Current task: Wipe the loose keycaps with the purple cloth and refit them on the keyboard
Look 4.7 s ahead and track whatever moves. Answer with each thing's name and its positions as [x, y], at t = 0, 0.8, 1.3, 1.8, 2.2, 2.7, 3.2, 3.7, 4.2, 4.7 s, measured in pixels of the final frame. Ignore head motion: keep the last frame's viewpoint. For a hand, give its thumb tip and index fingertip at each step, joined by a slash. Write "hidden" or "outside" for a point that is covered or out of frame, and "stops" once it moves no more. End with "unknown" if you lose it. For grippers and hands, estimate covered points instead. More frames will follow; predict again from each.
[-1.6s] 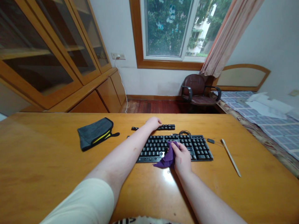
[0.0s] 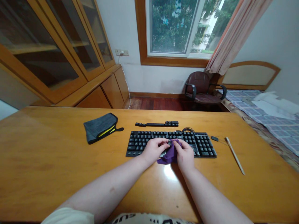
purple cloth: [170, 155] [170, 155] [169, 156] [173, 152] [175, 151] [179, 158] stops
small black keycap: [169, 144] hidden hidden [165, 142] [164, 145] [165, 148] stops
left hand: [168, 145]/[170, 142] [169, 148]/[171, 145] [169, 147]/[169, 141] [168, 145]/[170, 139] [165, 146]/[167, 143] [165, 151]/[167, 147] [166, 151]/[167, 149] [166, 151]/[167, 149] [168, 153]/[167, 148] [164, 151]/[168, 149]
right hand: [175, 141]/[173, 140] [172, 141]/[171, 142] [170, 144]/[170, 142] [180, 138]/[179, 136] [184, 138]/[182, 137] [183, 137]/[182, 141] stops

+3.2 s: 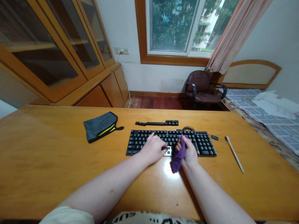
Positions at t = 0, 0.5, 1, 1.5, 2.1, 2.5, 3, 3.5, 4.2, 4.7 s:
left hand: [166, 150]/[167, 148] [166, 150]/[167, 148] [168, 151]/[168, 147] [164, 150]/[168, 148] [165, 150]/[168, 149] [164, 149]/[167, 147] [165, 149]/[168, 147] [164, 149]/[167, 149] [168, 151]/[167, 151] [165, 124]/[165, 124]

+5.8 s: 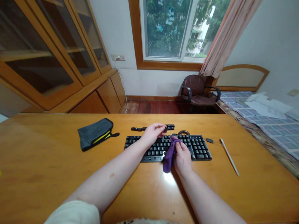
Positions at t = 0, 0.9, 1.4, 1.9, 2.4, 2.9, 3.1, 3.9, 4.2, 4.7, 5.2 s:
purple cloth: [170, 156] [170, 154] [169, 158] [169, 158] [173, 156] [176, 155] stops
small black keycap: [165, 127] [165, 146] [166, 148] [165, 149] [164, 149] [165, 153] [164, 153] hidden hidden hidden hidden
left hand: [165, 126]/[165, 126] [165, 146]/[162, 146] [168, 151]/[165, 147] [165, 153]/[169, 147] [165, 151]/[170, 145] [167, 156]/[169, 152] [167, 156]/[167, 152] [167, 155]/[168, 152] [166, 155]/[168, 151] [165, 154]/[168, 154] [168, 157]/[168, 155]
right hand: [176, 142]/[173, 137] [175, 144]/[170, 140] [169, 146]/[166, 144] [169, 147]/[166, 145] [179, 142]/[177, 139] [185, 139]/[183, 136] [184, 139]/[182, 136] stops

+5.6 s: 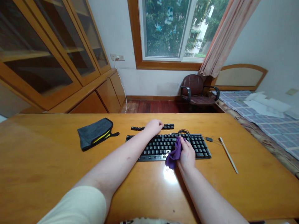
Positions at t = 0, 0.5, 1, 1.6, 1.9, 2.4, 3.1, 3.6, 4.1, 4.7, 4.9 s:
purple cloth: [174, 155] [174, 154] [174, 154] [173, 153] [171, 152] [169, 153] [168, 152] [166, 153] [168, 154] [177, 153] [180, 152]
small black keycap: [165, 125] hidden hidden [165, 117] [165, 127] [164, 141] [162, 145] [162, 145] [162, 144] [164, 147] [165, 148]
left hand: [163, 125]/[162, 126] [166, 124]/[164, 124] [165, 124]/[164, 124] [165, 119]/[165, 118] [165, 128]/[165, 125] [165, 145]/[163, 136] [163, 149]/[165, 139] [162, 151]/[166, 138] [164, 147]/[165, 138] [165, 147]/[169, 145] [165, 150]/[170, 145]
right hand: [182, 138]/[179, 136] [181, 139]/[179, 136] [182, 138]/[179, 136] [180, 138]/[177, 135] [177, 139]/[176, 134] [170, 144]/[168, 140] [165, 146]/[164, 144] [165, 146]/[163, 145] [168, 144]/[166, 142] [187, 138]/[184, 136] [192, 138]/[189, 137]

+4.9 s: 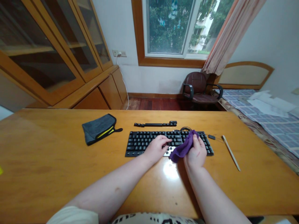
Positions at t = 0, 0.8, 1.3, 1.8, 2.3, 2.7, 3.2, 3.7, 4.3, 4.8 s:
purple cloth: [183, 148] [191, 148] stops
left hand: [168, 146]/[173, 142] [171, 150]/[175, 145] [171, 150]/[173, 145] [172, 150]/[174, 148] [173, 150]/[174, 148] [172, 150]/[174, 148] [172, 150]/[173, 150] [174, 141]/[174, 141] [173, 121]/[172, 121] [174, 121]/[173, 121]

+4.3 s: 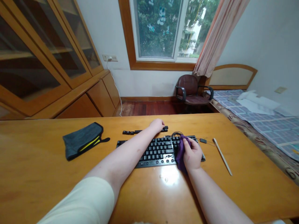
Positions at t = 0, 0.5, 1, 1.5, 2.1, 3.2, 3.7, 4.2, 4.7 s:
purple cloth: [181, 153] [181, 154] [182, 152] [177, 156] [173, 157] [176, 163] stops
wide black keycap: [165, 127] [166, 125] [171, 120] [170, 129] [168, 144] [173, 145] [167, 144] [169, 150] [169, 144]
left hand: [165, 126]/[164, 126] [166, 126]/[165, 126] [171, 121]/[171, 121] [178, 148]/[178, 146] [169, 150]/[170, 140] [171, 148]/[170, 143] [169, 146]/[168, 141] [170, 145]/[172, 140] [173, 153]/[168, 136]
right hand: [185, 140]/[183, 138] [186, 139]/[184, 137] [189, 139]/[187, 136] [179, 144]/[177, 140] [175, 147]/[173, 142] [178, 143]/[174, 140] [174, 147]/[169, 143] stops

